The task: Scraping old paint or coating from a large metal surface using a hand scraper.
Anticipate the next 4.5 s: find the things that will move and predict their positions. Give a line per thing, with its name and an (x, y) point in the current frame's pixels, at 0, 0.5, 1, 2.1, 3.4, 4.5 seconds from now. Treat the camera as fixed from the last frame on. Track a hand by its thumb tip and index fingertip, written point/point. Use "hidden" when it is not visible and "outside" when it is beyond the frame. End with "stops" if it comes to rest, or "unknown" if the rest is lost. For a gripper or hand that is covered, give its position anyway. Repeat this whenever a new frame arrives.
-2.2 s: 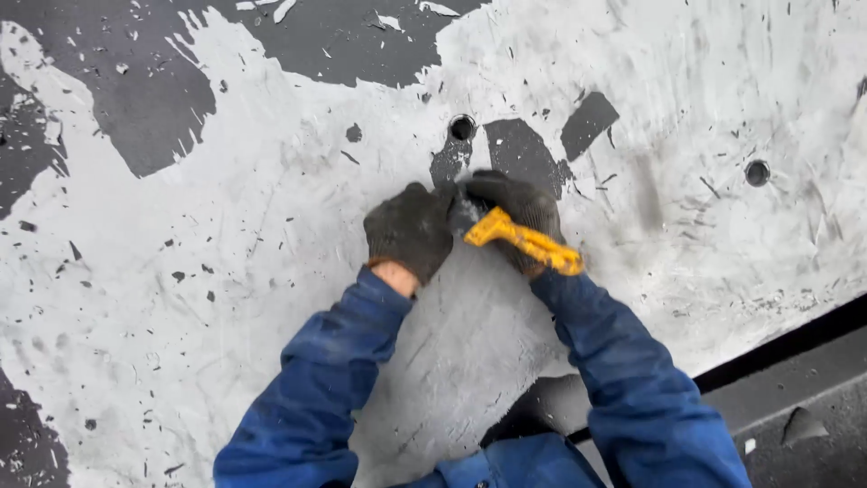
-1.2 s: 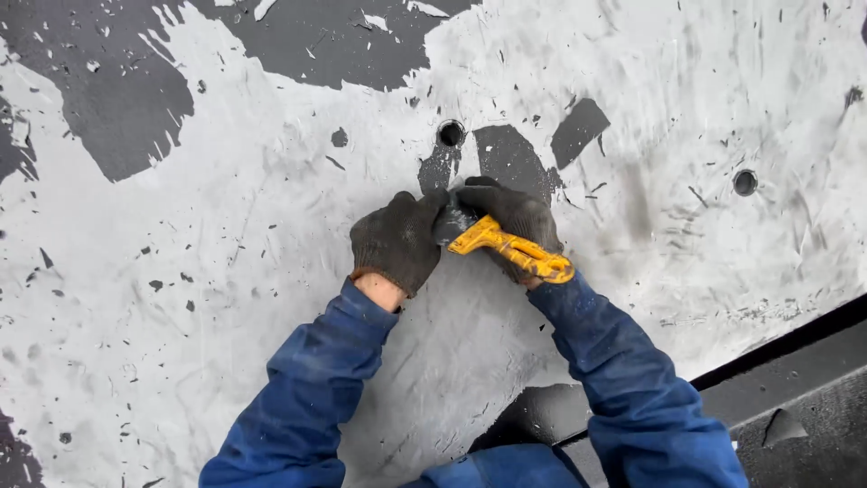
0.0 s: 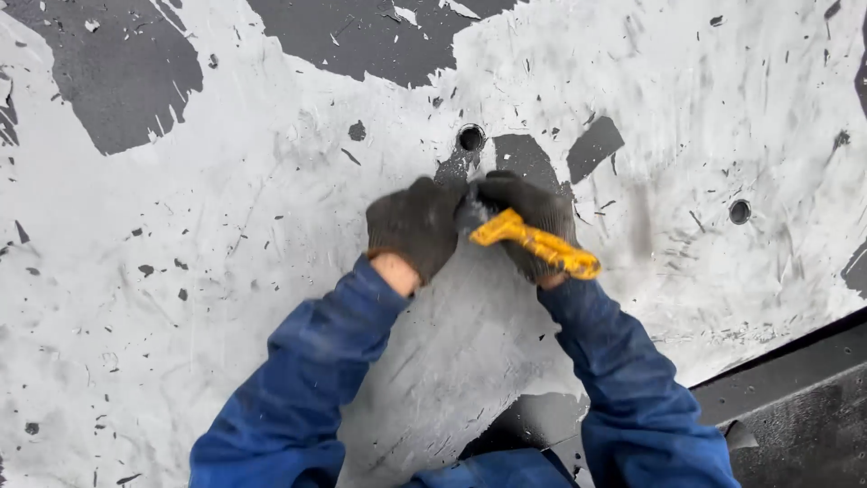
yellow-handled metal scraper: (501, 226) (500, 236) (490, 209) (484, 213) (480, 237) (483, 250)
left hand: (459, 204)/(454, 181) (454, 193)/(438, 200) (439, 189)/(442, 178) (438, 199)/(447, 170) (452, 184)/(433, 188) (440, 203)/(429, 210)
right hand: (482, 220)/(487, 176) (483, 216)/(482, 182) (471, 240)/(467, 204) (463, 249)/(461, 216) (465, 228)/(460, 195) (467, 217)/(469, 175)

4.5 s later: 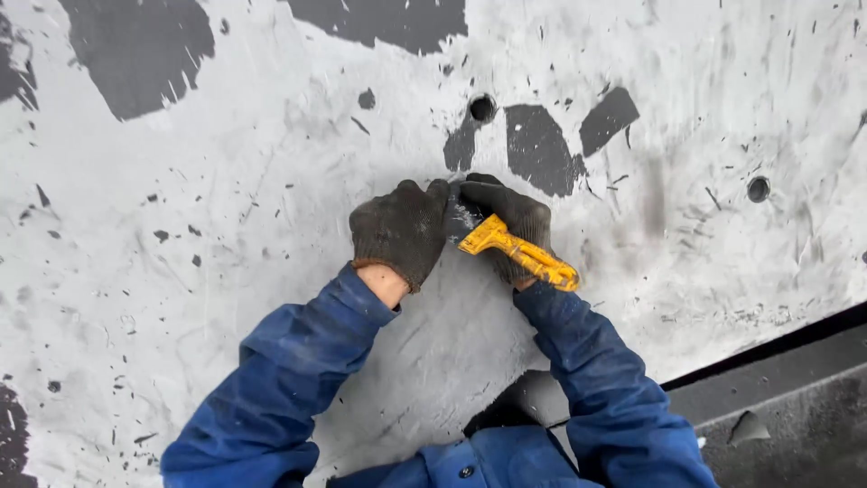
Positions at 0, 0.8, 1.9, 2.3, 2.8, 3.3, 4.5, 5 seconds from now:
yellow-handled metal scraper: (486, 233) (498, 229) (493, 188) (501, 166) (486, 223) (482, 219) (452, 253) (461, 249)
left hand: (441, 183)/(430, 189) (440, 191)/(432, 192) (446, 155)/(435, 163) (452, 158)/(431, 170) (437, 203)/(433, 166) (432, 215)/(445, 170) (435, 225)/(438, 190) (421, 223)/(431, 183)
right hand: (469, 198)/(472, 153) (469, 181)/(473, 145) (470, 202)/(466, 173) (486, 195)/(480, 143) (475, 177)/(454, 160) (458, 201)/(452, 174) (435, 228)/(433, 217) (454, 217)/(441, 196)

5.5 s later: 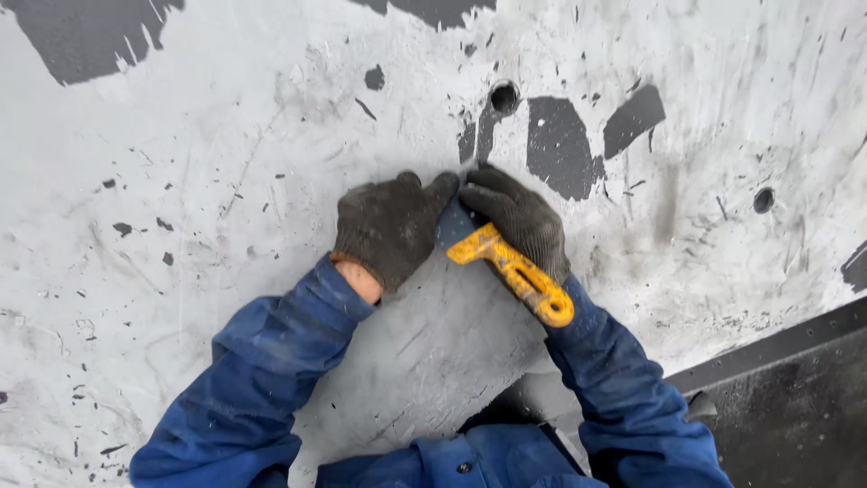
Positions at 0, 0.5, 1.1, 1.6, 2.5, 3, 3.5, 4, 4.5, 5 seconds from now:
yellow-handled metal scraper: (480, 243) (474, 239) (471, 230) (465, 230) (468, 222) (459, 209) (455, 229) (475, 214) (490, 245) (478, 243)
left hand: (430, 201)/(442, 175) (434, 218)/(445, 174) (443, 201)/(438, 147) (422, 205)/(443, 166) (425, 201)/(445, 166) (429, 175)/(442, 149) (417, 175)/(446, 158) (431, 187)/(454, 153) (450, 195)/(449, 189) (440, 201)/(442, 169)
right hand: (464, 216)/(460, 189) (467, 218)/(456, 185) (462, 209)/(457, 179) (452, 219)/(450, 188) (459, 244)/(456, 189) (450, 213)/(450, 163) (450, 202)/(456, 173) (459, 224)/(460, 189) (478, 250)/(473, 191) (466, 238)/(472, 201)

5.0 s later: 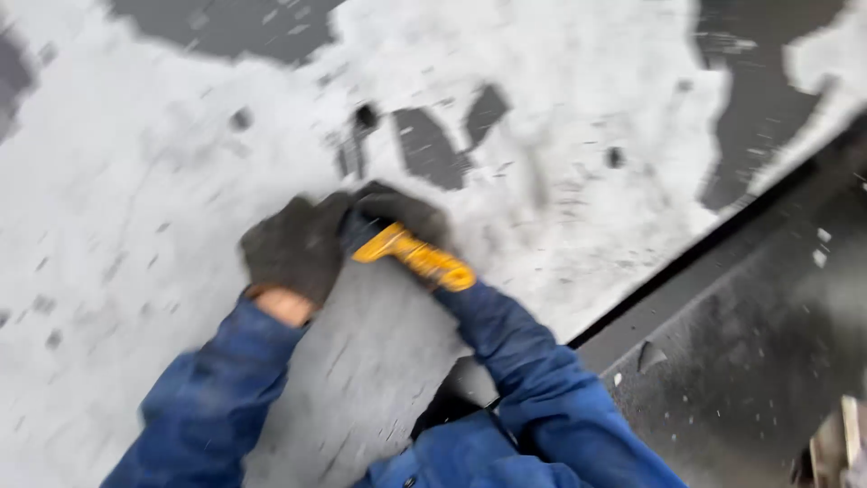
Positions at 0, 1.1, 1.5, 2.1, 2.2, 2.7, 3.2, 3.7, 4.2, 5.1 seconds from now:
yellow-handled metal scraper: (383, 241) (392, 255) (368, 237) (351, 223) (350, 231) (348, 220) (345, 192) (369, 262) (369, 241) (354, 217)
left hand: (339, 215)/(337, 189) (360, 258)/(344, 221) (347, 214)/(353, 224) (345, 227)/(331, 180) (350, 219)/(341, 187) (348, 202)/(344, 175) (346, 176)/(351, 164) (364, 211)/(345, 235) (359, 218)/(350, 199) (349, 192)/(338, 167)
right hand: (368, 238)/(363, 205) (390, 251)/(385, 225) (386, 254)/(374, 206) (351, 220)/(365, 201) (363, 221)/(365, 196) (357, 204)/(372, 215) (354, 205)/(365, 184) (379, 228)/(391, 232) (368, 215)/(387, 221) (372, 249)/(364, 221)

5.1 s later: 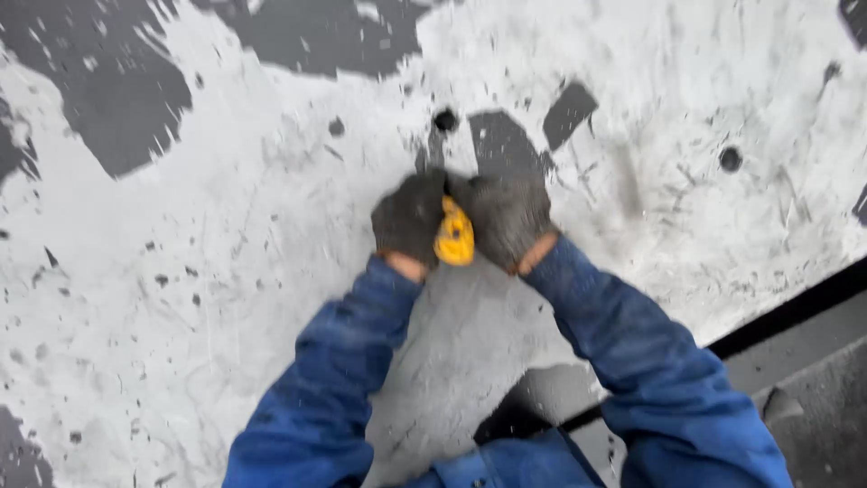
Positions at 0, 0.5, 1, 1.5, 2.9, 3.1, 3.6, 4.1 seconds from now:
yellow-handled metal scraper: (451, 210) (444, 191) (448, 209) (442, 246) (439, 205) (443, 221) (441, 227) (512, 229)
left hand: (448, 186)/(440, 162) (442, 190)/(437, 171) (430, 191)/(442, 181) (432, 194)/(420, 201) (441, 207)/(442, 174) (444, 201)/(440, 169) (431, 206)/(433, 174) (503, 193)/(482, 141)
right hand: (465, 242)/(460, 215) (451, 192)/(454, 193) (455, 223)/(459, 191) (454, 218)/(454, 197) (450, 212)/(454, 182) (457, 215)/(464, 197) (448, 221)/(458, 199) (519, 248)/(522, 207)

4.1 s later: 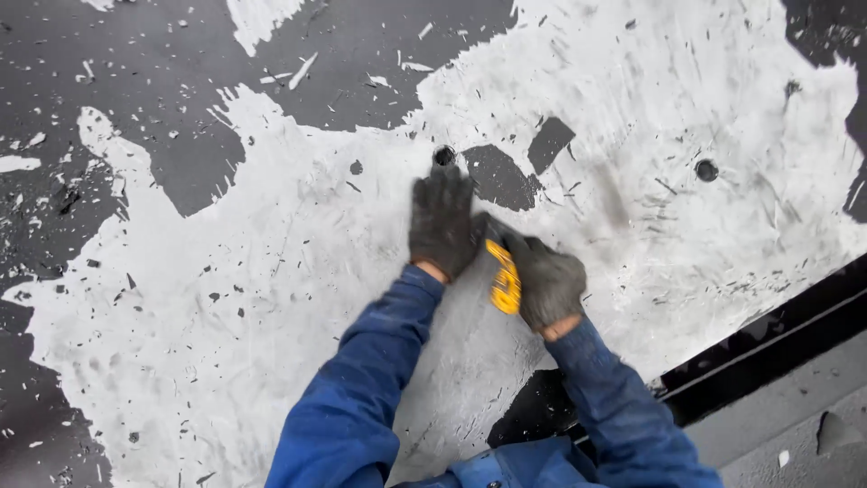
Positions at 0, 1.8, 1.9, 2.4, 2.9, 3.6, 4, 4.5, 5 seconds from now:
yellow-handled metal scraper: (500, 253) (660, 234) (673, 230) (643, 217) (583, 167) (490, 95) (487, 93) (485, 97) (474, 134)
left hand: (487, 222)/(466, 182) (408, 398)/(371, 387) (395, 397)/(356, 388) (298, 383)/(251, 393) (304, 362)/(270, 363) (305, 350)/(272, 356) (302, 339)/(272, 343) stops
right hand: (508, 270)/(505, 234) (637, 234)/(640, 215) (669, 220)/(647, 209) (644, 205)/(619, 201) (559, 173)/(554, 159) (468, 110)/(474, 109) (464, 110)/(464, 103) (462, 122)/(464, 121) (453, 162)/(456, 156)

